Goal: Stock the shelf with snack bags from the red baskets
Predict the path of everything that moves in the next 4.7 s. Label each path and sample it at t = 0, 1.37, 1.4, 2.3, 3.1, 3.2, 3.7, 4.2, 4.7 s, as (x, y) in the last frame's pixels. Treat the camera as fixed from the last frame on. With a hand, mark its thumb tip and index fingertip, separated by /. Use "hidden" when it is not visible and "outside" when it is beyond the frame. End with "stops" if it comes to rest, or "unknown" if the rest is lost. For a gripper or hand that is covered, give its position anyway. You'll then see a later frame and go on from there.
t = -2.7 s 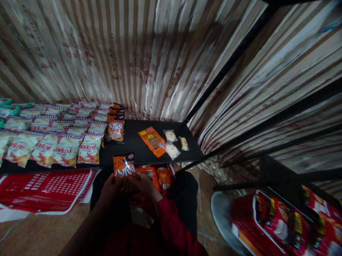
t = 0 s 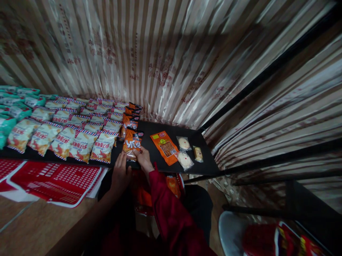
orange snack bag with white lettering: (133, 144) (128, 135) stops
left hand: (129, 165)/(127, 153) (127, 159)/(127, 148) (127, 159)/(127, 148) (127, 158)/(128, 148) (127, 157)/(128, 148) (126, 157)/(128, 148) (126, 157)/(129, 148) (125, 156)/(129, 146) (126, 153)/(130, 144)
right hand: (133, 150)/(133, 148) (130, 144)/(131, 140) (130, 145)/(131, 141) (131, 143)/(131, 140) (131, 145)/(134, 138) (131, 145)/(134, 139) stops

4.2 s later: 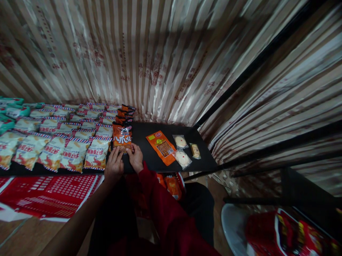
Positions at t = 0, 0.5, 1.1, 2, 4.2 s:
flat orange snack packets: (160, 180) (160, 180) (160, 180) (160, 180) (150, 192)
left hand: (121, 161)/(124, 150) (122, 158)/(125, 148) (122, 156)/(125, 147) (122, 158)/(125, 148) (161, 199)/(164, 197)
right hand: (127, 149)/(129, 144) (127, 148)/(130, 144) (128, 147)/(130, 144) (127, 148)/(131, 144) (170, 188)/(176, 184)

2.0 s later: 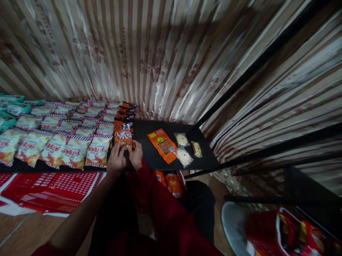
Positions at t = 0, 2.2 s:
flat orange snack packets: (160, 178) (151, 190)
left hand: (123, 155)/(126, 146) (162, 197)/(165, 194)
right hand: (128, 146)/(132, 141) (171, 186)/(177, 182)

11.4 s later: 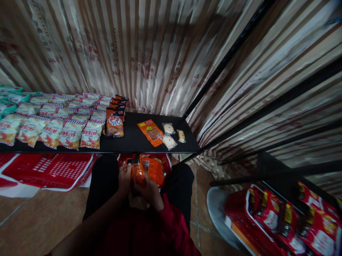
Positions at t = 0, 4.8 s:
orange snack bag with white lettering: (138, 174) (136, 161)
left hand: (129, 164)/(129, 166) (132, 157)/(135, 159)

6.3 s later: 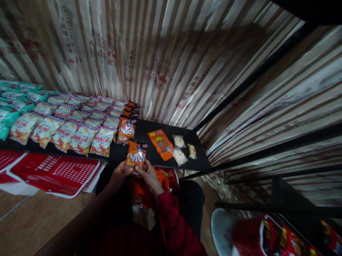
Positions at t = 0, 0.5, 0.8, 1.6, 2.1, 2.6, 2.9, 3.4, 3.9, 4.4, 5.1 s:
orange snack bag with white lettering: (136, 156) (133, 150) (131, 148) (128, 139) (125, 137) stops
left hand: (134, 169)/(132, 162) (129, 162)/(127, 155) (126, 160)/(122, 154) (123, 162)/(120, 151) (123, 162)/(125, 150) (123, 162)/(124, 150) (123, 162)/(126, 152) (124, 162)/(127, 156) (126, 156)/(125, 145) (128, 152)/(128, 140) (129, 150)/(129, 140)
right hand: (136, 167)/(140, 158) (131, 163)/(135, 154) (129, 160)/(134, 151) (127, 150)/(132, 142) (125, 148)/(129, 139) (125, 148)/(130, 139) (127, 149)/(132, 141) (127, 150)/(131, 143) (127, 150)/(131, 145) (130, 151)/(131, 145) (134, 142)/(133, 138)

